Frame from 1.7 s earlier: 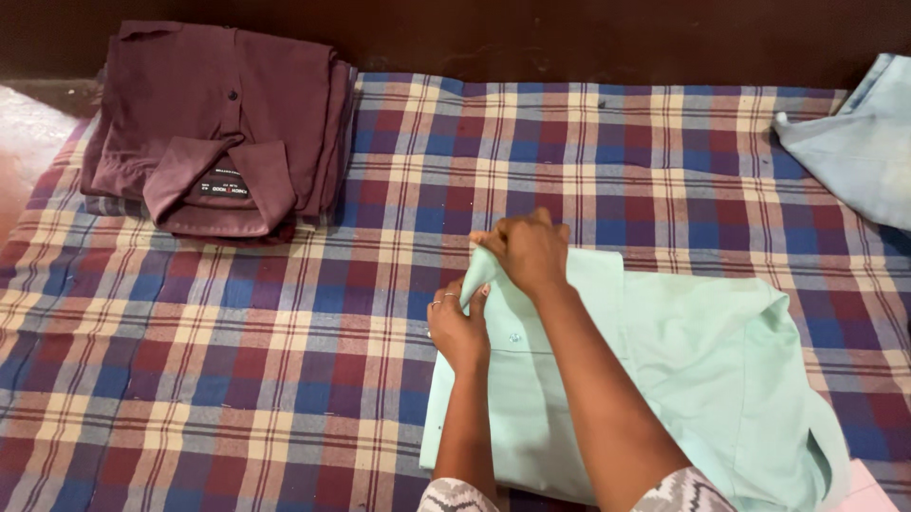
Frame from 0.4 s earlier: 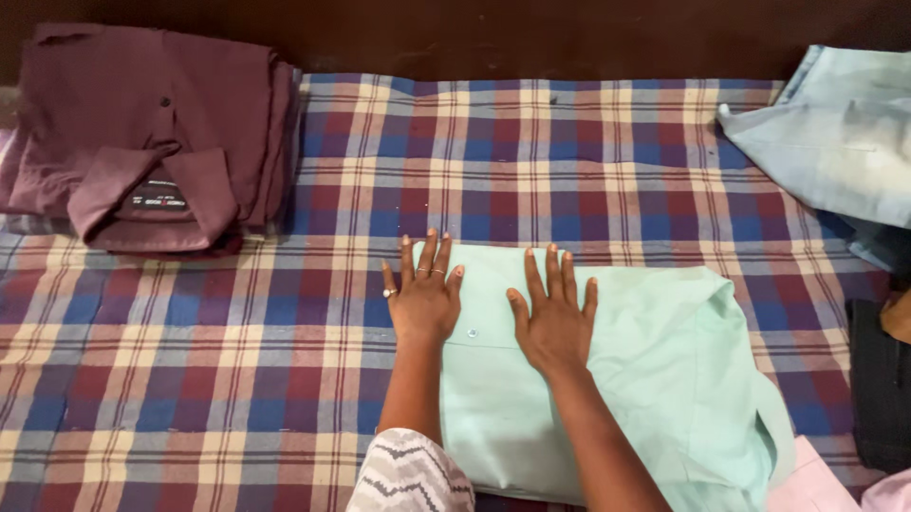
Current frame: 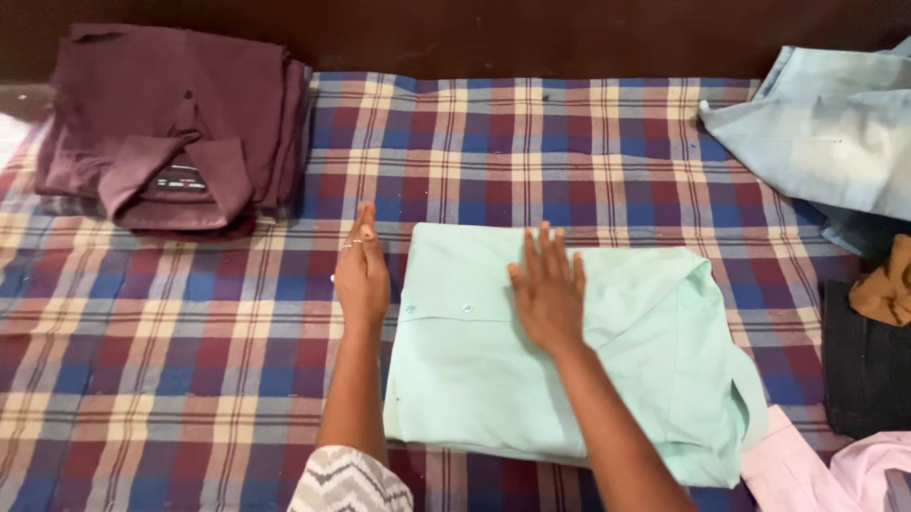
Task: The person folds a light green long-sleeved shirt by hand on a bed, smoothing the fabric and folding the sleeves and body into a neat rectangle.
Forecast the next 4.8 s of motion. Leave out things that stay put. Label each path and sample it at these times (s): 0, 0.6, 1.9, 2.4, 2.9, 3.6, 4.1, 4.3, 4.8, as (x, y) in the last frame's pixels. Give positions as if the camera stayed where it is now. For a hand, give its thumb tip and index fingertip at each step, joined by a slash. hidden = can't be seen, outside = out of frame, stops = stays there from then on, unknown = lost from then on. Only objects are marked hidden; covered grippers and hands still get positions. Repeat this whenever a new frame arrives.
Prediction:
light green shirt: (569, 353) (580, 359) (562, 349) (569, 352) (569, 356) (636, 347) (663, 361) (657, 359) (546, 356)
left hand: (372, 231)/(373, 207) (377, 393)/(352, 358) (398, 345)/(381, 350) (407, 315)/(382, 317) (411, 312)/(392, 311) (623, 317)/(612, 298) (591, 327)/(562, 331) (592, 331)/(565, 331) (489, 336)/(445, 307)
right hand: (512, 267)/(529, 230) (482, 345)/(490, 304) (557, 350)/(575, 335) (519, 364)/(535, 321) (511, 351)/(533, 311) (645, 311)/(640, 308) (717, 352)/(745, 358) (707, 347)/(730, 346) (592, 347)/(638, 322)

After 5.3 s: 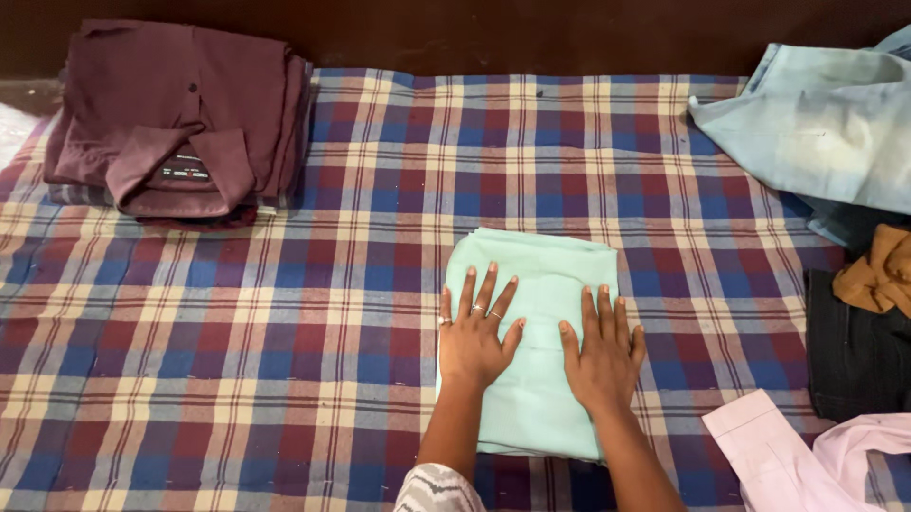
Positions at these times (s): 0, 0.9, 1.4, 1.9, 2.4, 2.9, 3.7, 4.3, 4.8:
light green shirt: (532, 344) (538, 350) (535, 352) (531, 341) (536, 354) (539, 340) (555, 349) (544, 326) (538, 328)
left hand: (523, 323)/(515, 280) (478, 233)/(465, 218) (488, 238)/(482, 218) (506, 246)/(501, 215) (521, 287)/(520, 250) (480, 334)/(436, 324) (444, 295)/(392, 273) (467, 319)/(433, 298) (450, 332)/(409, 322)
right hand: (563, 328)/(589, 294) (601, 262)/(605, 272) (594, 261)/(600, 263) (565, 271)/(595, 233) (545, 315)/(566, 275) (491, 458)/(503, 343) (612, 325)/(580, 314) (614, 336)/(633, 344) (610, 351)/(640, 338)

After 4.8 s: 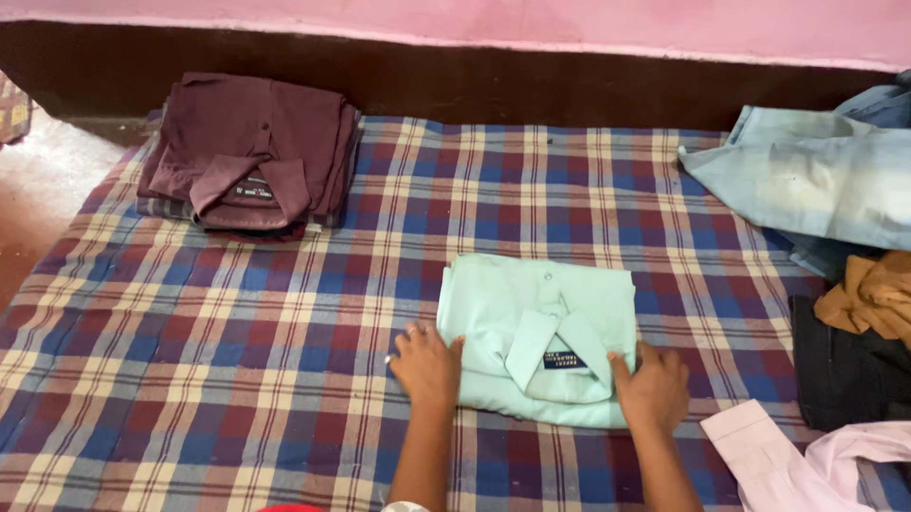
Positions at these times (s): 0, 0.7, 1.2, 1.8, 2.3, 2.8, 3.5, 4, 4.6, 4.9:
light green shirt: (541, 338) (537, 343) (529, 345) (527, 346) (527, 348) (532, 347) (531, 349) (527, 345) (525, 352) (523, 353)
left hand: (462, 339)/(425, 330) (432, 343)/(420, 321) (525, 347)/(516, 307) (519, 346)/(511, 307) (480, 355)/(467, 318) (440, 324)/(421, 321) (443, 328)/(424, 323) (443, 343)/(419, 337) (497, 334)/(486, 300) (493, 336)/(481, 300)
right hand: (607, 362)/(635, 351) (606, 381)/(644, 366) (553, 343)/(563, 307) (596, 330)/(622, 299) (518, 350)/(535, 311) (521, 352)/(537, 314) (518, 353)/(536, 314) (503, 389)/(470, 358) (540, 354)/(551, 317) (620, 348)/(661, 345)

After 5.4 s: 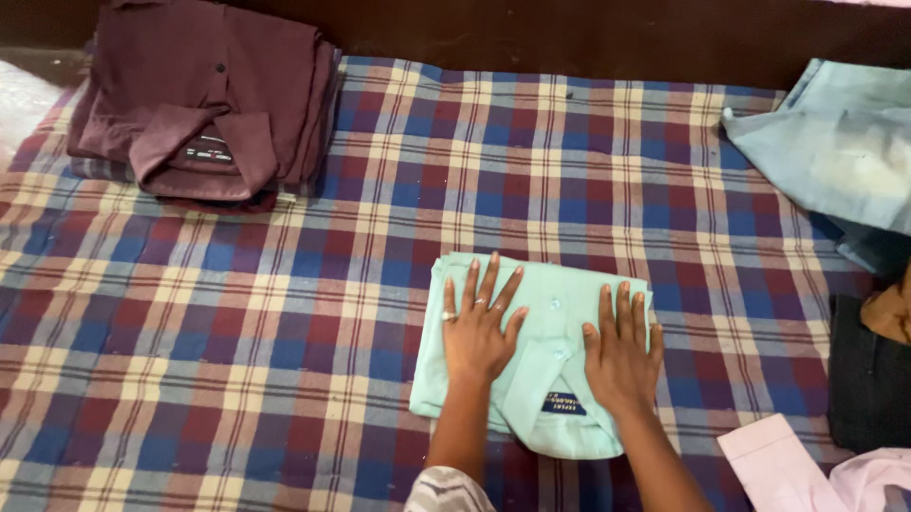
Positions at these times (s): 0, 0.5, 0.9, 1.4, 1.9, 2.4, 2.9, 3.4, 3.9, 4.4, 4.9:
light green shirt: (534, 351) (540, 354) (545, 354) (551, 268) (591, 208) (592, 222) (536, 215) (462, 235) (333, 227) (261, 143) (236, 123)
left hand: (531, 306)/(522, 263) (489, 307)/(464, 272) (468, 320)/(420, 308) (466, 260)/(437, 230) (478, 205)/(436, 165) (483, 202)/(446, 168) (422, 206)/(382, 179) (326, 228)/(295, 194) (212, 194)/(192, 166) (154, 141)/(111, 92) (212, 84)/(195, 42)
right hand: (587, 325)/(608, 288) (604, 332)/(626, 302) (614, 343)/(619, 340) (630, 270)/(646, 247) (695, 216)/(725, 160) (691, 226)/(744, 148) (647, 208)/(680, 151) (563, 222)/(591, 167) (404, 211)/(441, 178) (334, 144)/(364, 120) (288, 124)/(316, 63)

